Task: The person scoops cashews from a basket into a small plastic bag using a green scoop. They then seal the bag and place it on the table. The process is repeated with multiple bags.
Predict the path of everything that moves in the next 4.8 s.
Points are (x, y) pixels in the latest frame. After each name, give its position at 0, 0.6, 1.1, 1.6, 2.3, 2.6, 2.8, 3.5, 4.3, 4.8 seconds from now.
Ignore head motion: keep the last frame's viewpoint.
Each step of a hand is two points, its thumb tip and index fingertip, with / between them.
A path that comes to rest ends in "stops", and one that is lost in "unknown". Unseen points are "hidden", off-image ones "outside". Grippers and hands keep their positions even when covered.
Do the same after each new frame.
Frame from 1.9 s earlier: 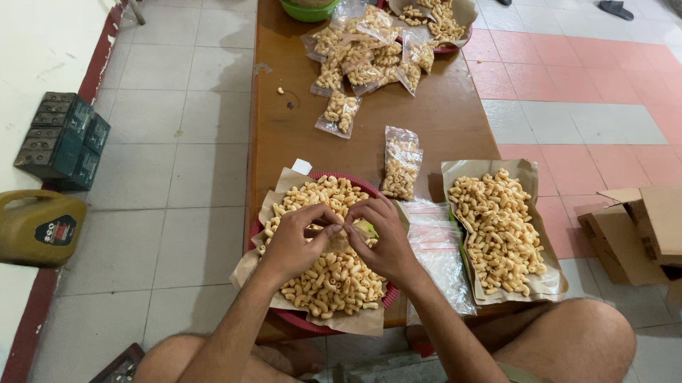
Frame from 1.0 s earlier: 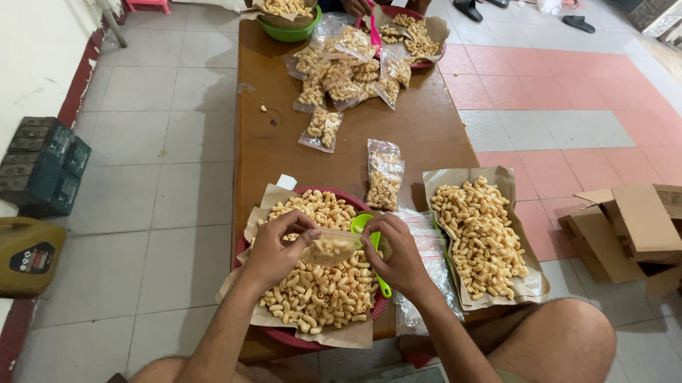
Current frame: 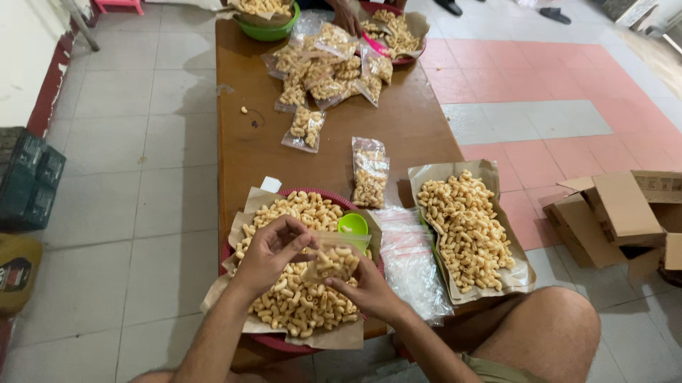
small clear bag filled with cashews: (335, 259) (392, 201) (402, 182) (397, 180) stops
small clear zip bag: hidden hidden hidden hidden (393, 260) (311, 322) (314, 311) (328, 280) (333, 282) (328, 277)
left hand: (310, 237)/(308, 239) (285, 216)/(283, 215) (284, 215)/(282, 214) (290, 217)/(290, 221) (322, 244)/(318, 236) (328, 320)/(358, 268) (335, 314)/(361, 273) (338, 301)/(351, 263) (316, 303)/(342, 266) (313, 304)/(335, 267)
right hand: (324, 282)/(324, 252) (388, 230)/(399, 198) (420, 193)/(447, 179) (405, 264)/(409, 250) (406, 247)/(409, 237) (330, 297)/(322, 294) (326, 296)/(326, 290) (349, 289)/(353, 283) (365, 276)/(363, 278) (357, 282)/(360, 284)

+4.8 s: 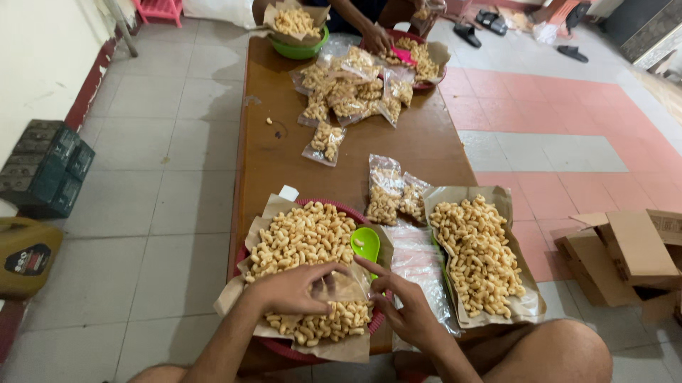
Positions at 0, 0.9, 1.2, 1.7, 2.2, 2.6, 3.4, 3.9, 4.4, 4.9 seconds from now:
small clear zip bag: (343, 286) (320, 306) (315, 314) (326, 296) (322, 286) (290, 256) (229, 277) stops
left hand: (327, 311)/(349, 278) (344, 304)/(357, 271) (359, 317)/(369, 271) (350, 318)/(349, 283) (339, 309)/(338, 288) (313, 269)/(303, 259) (297, 274)/(285, 260) (298, 276)/(288, 258) (301, 282)/(289, 263) (300, 282)/(289, 263)
right hand: (371, 293)/(374, 296) (354, 297)/(357, 296) (344, 299)/(345, 296) (344, 304)/(329, 277) (353, 322)/(347, 306) (409, 309)/(400, 292) (399, 325)/(392, 302) (392, 327)/(388, 306) stops

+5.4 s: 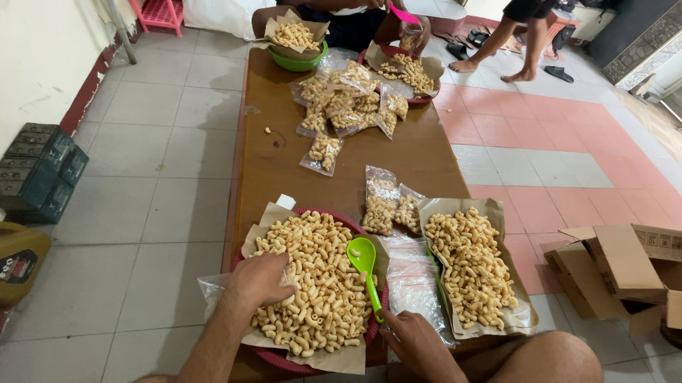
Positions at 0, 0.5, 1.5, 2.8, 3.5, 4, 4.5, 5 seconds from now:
small clear zip bag: (221, 288) (222, 288) (226, 287) (227, 290) (243, 277) (258, 265) (265, 257) (306, 249)
green plastic scoop: (365, 268) (366, 268) (364, 258) (344, 266) (337, 264) (334, 272) (335, 272) (347, 245)
left hand: (294, 291)/(282, 273) (293, 290)/(282, 274) (303, 294)/(293, 268) (304, 292)/(292, 264) (322, 279)/(307, 245) (319, 288)/(316, 235) (325, 289)/(327, 233) (324, 250)/(311, 224)
right hand: (381, 334)/(378, 316) (381, 331)/(378, 315) (386, 295)/(387, 275) (371, 290)/(368, 279) (364, 291)/(356, 279) (358, 299)/(350, 282) (362, 301)/(352, 278) (377, 297)/(374, 263)

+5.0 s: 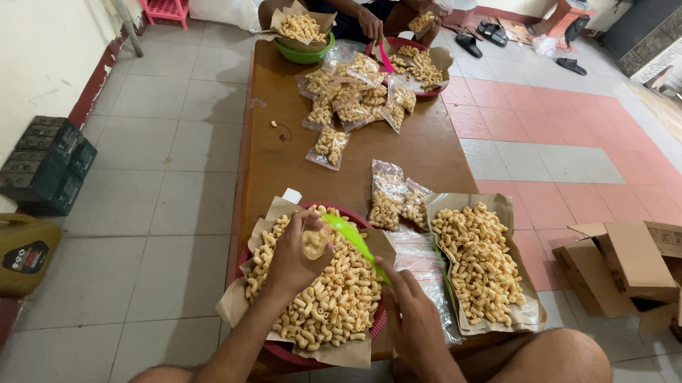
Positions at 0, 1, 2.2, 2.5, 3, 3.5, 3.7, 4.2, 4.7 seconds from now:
green plastic scoop: (355, 240) (352, 274) (360, 232) (369, 252) (346, 270) (357, 257) (353, 262) (353, 257) (346, 241)
left hand: (331, 244)/(318, 219) (342, 248)/(327, 222) (342, 256)/(328, 228) (332, 249)/(317, 219) (334, 255)/(320, 222) (332, 254)/(318, 221) (333, 252)/(318, 221) (332, 254)/(319, 222) (334, 261)/(323, 226)
right hand: (385, 292)/(382, 259) (374, 294)/(363, 279) (391, 286)/(387, 249) (389, 287)/(383, 264) (376, 291)/(360, 275) (384, 284)/(371, 265) (380, 291)/(368, 273) (386, 288)/(372, 270) (381, 289)/(369, 253)

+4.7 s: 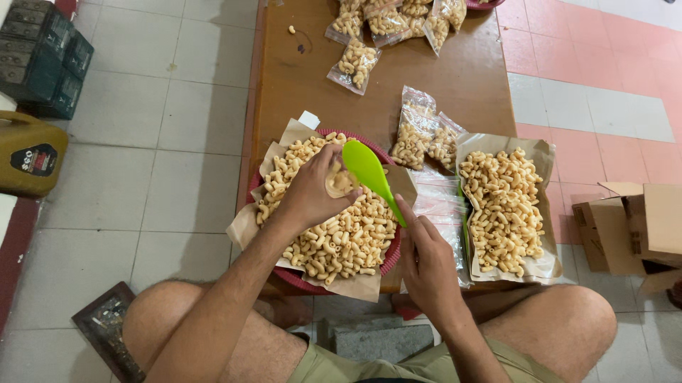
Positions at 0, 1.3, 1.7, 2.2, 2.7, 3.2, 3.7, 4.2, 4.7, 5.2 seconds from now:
green plastic scoop: (372, 178) (373, 199) (377, 172) (399, 193) (360, 213) (393, 176) (397, 176) (385, 214) (388, 198) (376, 167)
right hand: (405, 232)/(397, 194) (406, 232)/(391, 212) (411, 229)/(404, 193) (417, 231)/(416, 206) (390, 236)/(375, 223) (422, 231)/(420, 199) (422, 231)/(422, 194) (397, 248)/(395, 227) (416, 234)/(406, 216) (405, 225)/(401, 189)

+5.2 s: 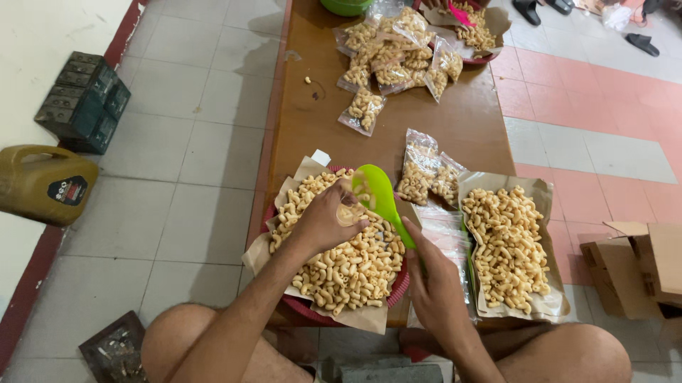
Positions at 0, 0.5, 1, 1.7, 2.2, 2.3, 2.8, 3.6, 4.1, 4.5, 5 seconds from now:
green plastic scoop: (382, 200) (375, 202) (401, 229) (379, 244) (398, 207) (396, 201) (388, 196) (378, 239) (402, 210) (398, 199) (383, 237)
left hand: (367, 223)/(352, 201) (365, 222)/(347, 178) (366, 220)/(351, 168) (365, 226)/(353, 198) (366, 227)/(354, 198) (365, 227)/(353, 201) (361, 225)/(351, 197) (356, 203)/(346, 180) (365, 222)/(354, 198) (368, 228)/(357, 198) (356, 203)/(347, 175)
right hand: (409, 254)/(405, 220) (403, 258)/(399, 220) (421, 266)/(419, 240) (401, 270)/(391, 255) (426, 255)/(418, 229) (421, 252)/(417, 221) (415, 253)/(414, 216) (398, 269)/(390, 249) (428, 261)/(422, 230) (425, 255)/(423, 223) (404, 271)/(399, 250)

